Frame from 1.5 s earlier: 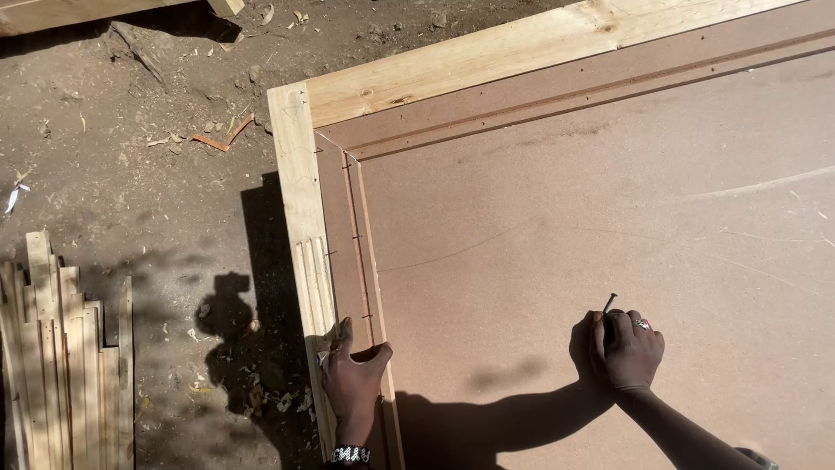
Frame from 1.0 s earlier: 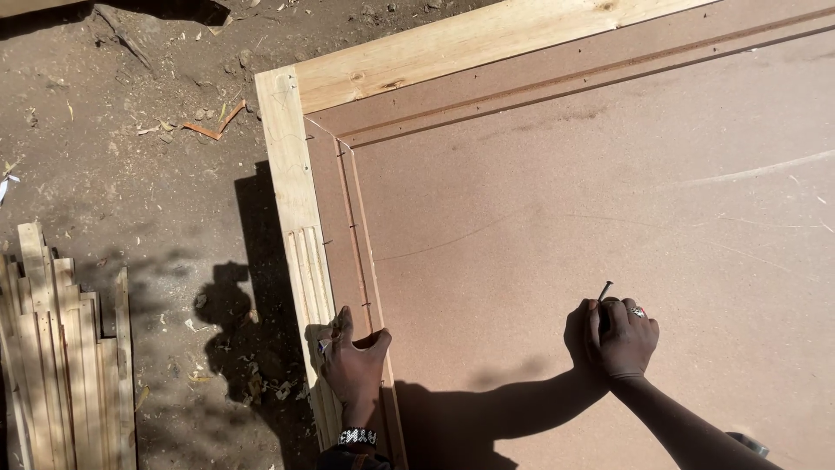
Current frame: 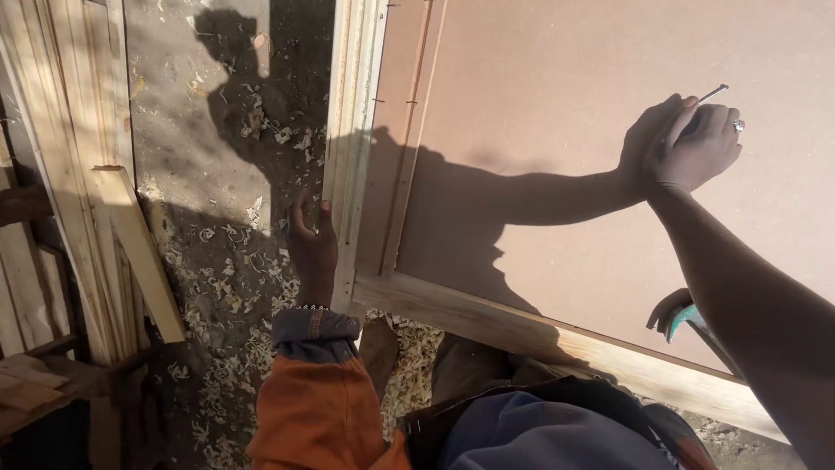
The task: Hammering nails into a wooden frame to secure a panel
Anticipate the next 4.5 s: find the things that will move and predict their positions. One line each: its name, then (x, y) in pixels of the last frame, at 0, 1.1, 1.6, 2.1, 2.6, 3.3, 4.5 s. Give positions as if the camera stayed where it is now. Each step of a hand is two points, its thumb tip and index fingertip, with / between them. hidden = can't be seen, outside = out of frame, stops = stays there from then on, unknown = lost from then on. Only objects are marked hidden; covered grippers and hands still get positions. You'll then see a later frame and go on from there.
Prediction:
claw hammer with green head: (699, 332) (638, 307) (431, 285) (425, 301) (482, 291) (474, 281) (428, 213)
long bent nail: (710, 95) (675, 117) stops
left hand: (324, 204)/(307, 190) (379, 227)/(334, 213) (378, 223)/(329, 203) (371, 229)/(323, 206) (360, 230)/(325, 210) (345, 209)/(329, 194) (374, 235)/(320, 201)
right hand: (698, 104)/(693, 121) (612, 358)/(612, 361) (428, 317)/(403, 301) (421, 328)/(403, 310) (460, 317)/(459, 289) (454, 286)/(435, 291) (431, 260)/(410, 229)

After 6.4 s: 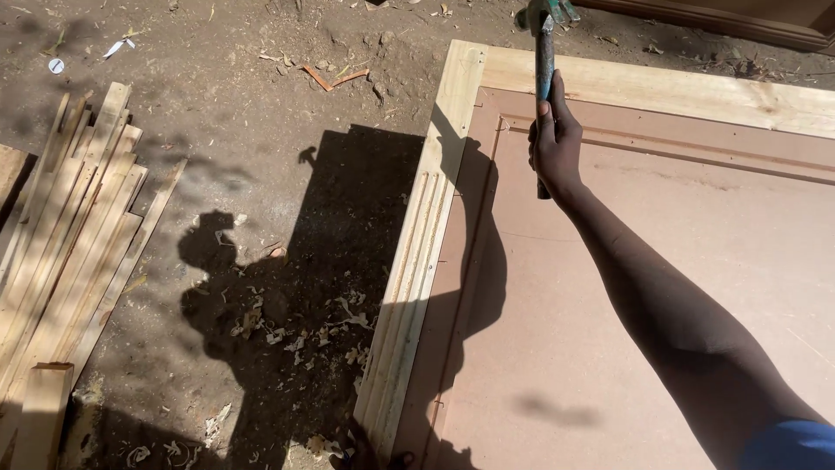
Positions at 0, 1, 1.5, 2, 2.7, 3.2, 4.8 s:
claw hammer with green head: (544, 72) (604, 230) (632, 458) outside outside outside (681, 249)
right hand: (543, 107)/(557, 70) (608, 248)/(607, 232) unknown

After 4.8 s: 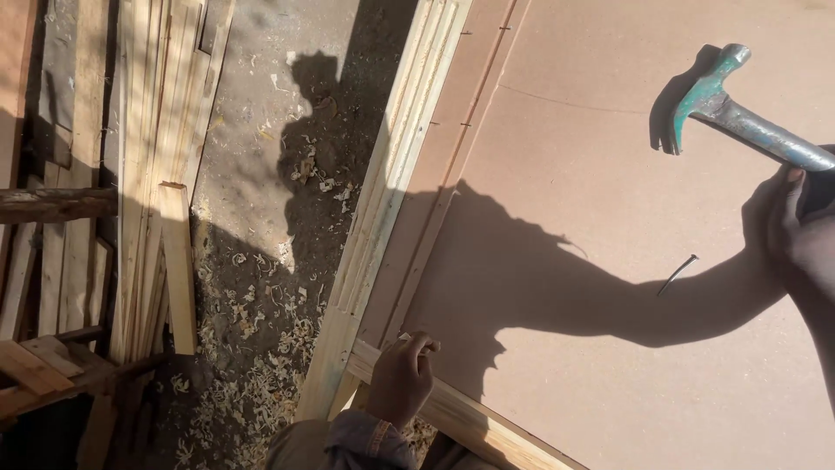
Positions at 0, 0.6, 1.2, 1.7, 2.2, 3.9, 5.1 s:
claw hammer with green head: (757, 131) (812, 137) (815, 141) (815, 136) (801, 135) (602, 124) (613, 131)
left hand: (419, 354)/(434, 346) (418, 191)/(396, 194) unknown
right hand: (805, 174)/(803, 171) (825, 167)/outside (826, 172)/outside (834, 173)/outside (821, 165)/outside (585, 153)/(632, 159) (596, 162)/(637, 160)

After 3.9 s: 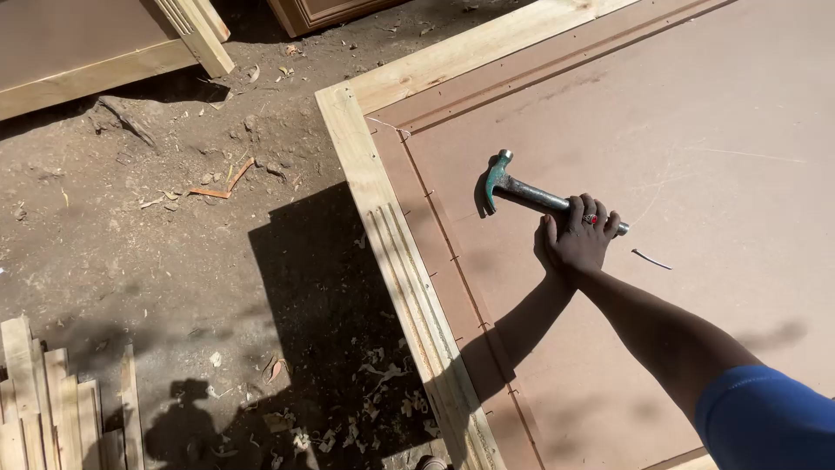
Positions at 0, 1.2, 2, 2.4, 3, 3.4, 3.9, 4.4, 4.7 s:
left hand: (259, 427)/(240, 409) (420, 236)/(381, 246) (394, 231)/(373, 252) (381, 151)/(343, 161) (379, 146)/(338, 175) (378, 147)/(336, 175) (363, 153)/(339, 172) (360, 144)/(325, 169) (362, 143)/(330, 166)
right hand: (547, 219)/(573, 200) (556, 219)/(577, 199) (556, 214)/(569, 199) (557, 213)/(569, 196) (556, 214)/(570, 195) (557, 212)/(572, 192) (560, 204)/(580, 184) (562, 202)/(575, 191) (559, 209)/(576, 204)

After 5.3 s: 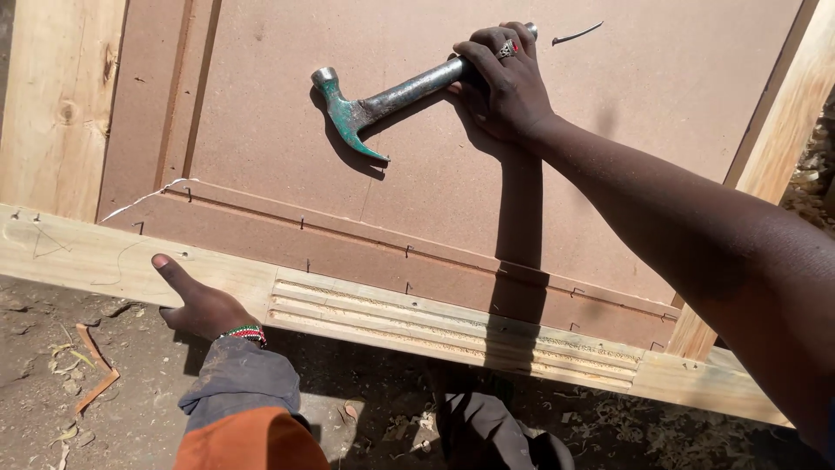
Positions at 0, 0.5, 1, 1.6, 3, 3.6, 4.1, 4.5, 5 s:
claw hammer with green head: (411, 90) (547, 171) outside (745, 448) (790, 416) (741, 396) outside (775, 436) (786, 441)
left hand: (159, 257)/(169, 300) (167, 266)/(146, 300) (633, 388)/(661, 380) (617, 315)/(636, 290) (618, 321)/(637, 292) (605, 327)/(640, 291) (600, 323)/(632, 287) (630, 317)/(639, 292) (616, 324)/(640, 296)
right hand: (446, 82)/(458, 48) (578, 221)/(584, 224) outside outside (732, 443)/(682, 441) (714, 431)/(672, 443) outside/(717, 468) outside outside

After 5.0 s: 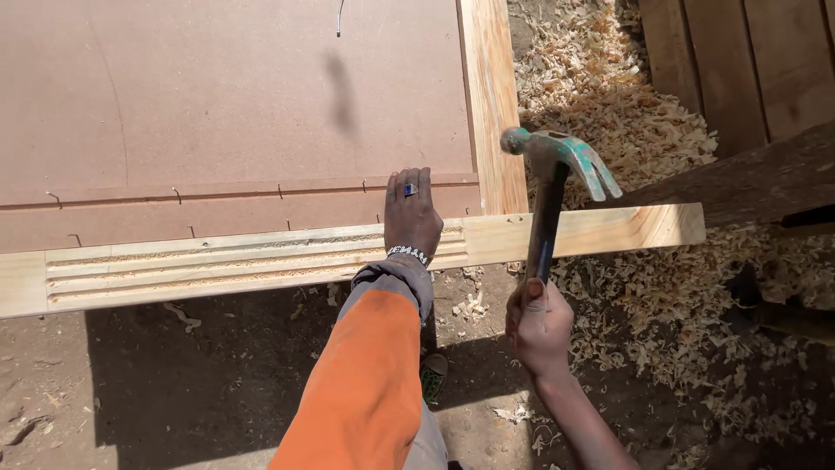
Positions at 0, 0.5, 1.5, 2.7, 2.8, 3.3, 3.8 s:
claw hammer with green head: (547, 215) (616, 229) (573, 276) (420, 194) (466, 186) (530, 182) (468, 211)
left hand: (421, 203)/(423, 168) (418, 202)/(423, 166) (401, 236)/(417, 219) (247, 194)/(238, 185) stops
right hand: (531, 282)/(508, 309) (549, 307)/(544, 315) (557, 346)/(533, 364) (428, 253)/(416, 287) (444, 266)/(422, 294) (442, 273)/(424, 286) (424, 272)/(420, 294)

